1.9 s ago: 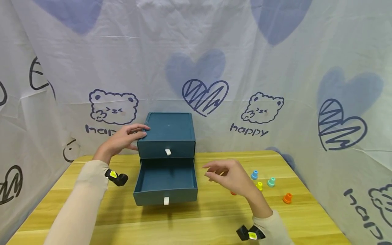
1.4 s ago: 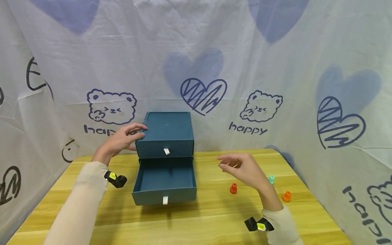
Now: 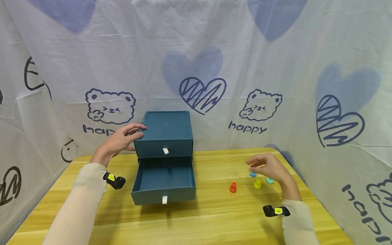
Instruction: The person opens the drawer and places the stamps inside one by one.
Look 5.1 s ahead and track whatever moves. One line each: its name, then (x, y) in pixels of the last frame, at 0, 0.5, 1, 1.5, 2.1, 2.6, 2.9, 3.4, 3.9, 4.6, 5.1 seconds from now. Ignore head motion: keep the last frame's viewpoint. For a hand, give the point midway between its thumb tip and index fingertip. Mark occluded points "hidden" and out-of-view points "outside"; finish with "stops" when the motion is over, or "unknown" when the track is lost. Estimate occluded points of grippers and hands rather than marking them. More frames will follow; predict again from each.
yellow stamp: (258, 184) (258, 184) (257, 184) (253, 184) (252, 184) (250, 181) (248, 178) (235, 173) (221, 169) (202, 165) (190, 167)
right hand: (244, 164) (248, 173) (251, 178) (248, 181) (247, 181) (243, 176) (241, 173) (229, 170) (216, 167) (197, 163) (186, 165)

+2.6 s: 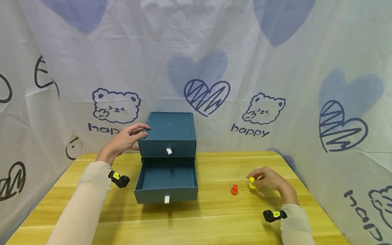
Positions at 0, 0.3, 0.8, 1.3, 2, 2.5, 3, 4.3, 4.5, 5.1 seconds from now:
yellow stamp: (252, 183) (250, 180) (237, 175) (224, 171) (205, 166) (193, 168) (184, 167) (168, 171) (164, 172) (156, 178)
right hand: (245, 179) (243, 176) (232, 172) (219, 168) (200, 164) (189, 165) (180, 165) (166, 169) (163, 171) (154, 175)

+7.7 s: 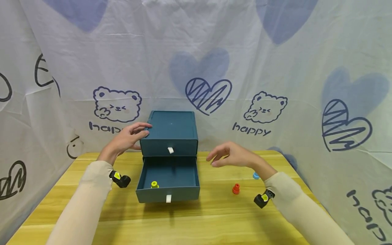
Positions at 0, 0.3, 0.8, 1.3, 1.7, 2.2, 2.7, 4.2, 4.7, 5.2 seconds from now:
red stamp: (236, 189) (236, 189) (236, 189) (236, 189) (236, 189) (235, 188) (235, 188) (231, 186) (229, 183) (224, 179)
right hand: (207, 161) (216, 163) (224, 171) (228, 177) (231, 180) (233, 183) (233, 184) (229, 182) (226, 177) (221, 175)

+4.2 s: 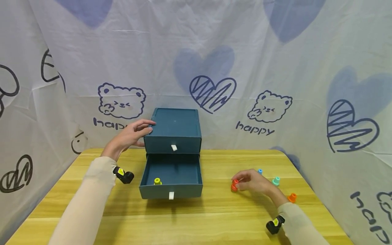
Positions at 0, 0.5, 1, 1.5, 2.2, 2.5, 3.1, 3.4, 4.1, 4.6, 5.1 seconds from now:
red stamp: (235, 185) (232, 181) (227, 177) (224, 175) (211, 169) (206, 168) (191, 165) (185, 165) (170, 166) (164, 168) (158, 171)
right hand: (231, 180) (229, 175) (224, 174) (220, 171) (208, 165) (202, 164) (189, 162) (182, 162) (169, 164) (162, 165) (157, 167)

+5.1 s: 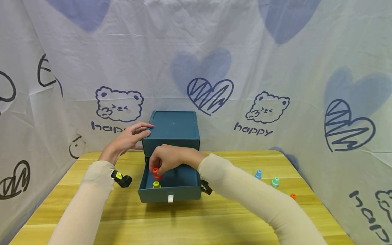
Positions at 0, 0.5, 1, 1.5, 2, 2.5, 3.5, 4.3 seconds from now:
right hand: (155, 170) (155, 171) (157, 169) (164, 165) (176, 158) (199, 154) (239, 155) (250, 163)

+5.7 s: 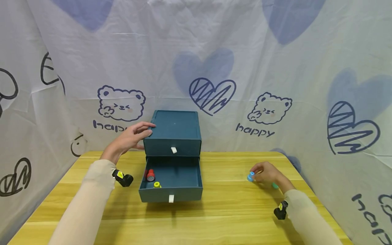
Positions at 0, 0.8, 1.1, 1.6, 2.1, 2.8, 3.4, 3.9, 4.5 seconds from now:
blue stamp: (251, 176) (247, 176) (243, 175) (241, 174) (240, 169) (229, 164) (213, 164) (199, 167) (192, 169)
right hand: (248, 173) (242, 171) (239, 171) (237, 170) (236, 166) (225, 160) (209, 160) (196, 163) (189, 165)

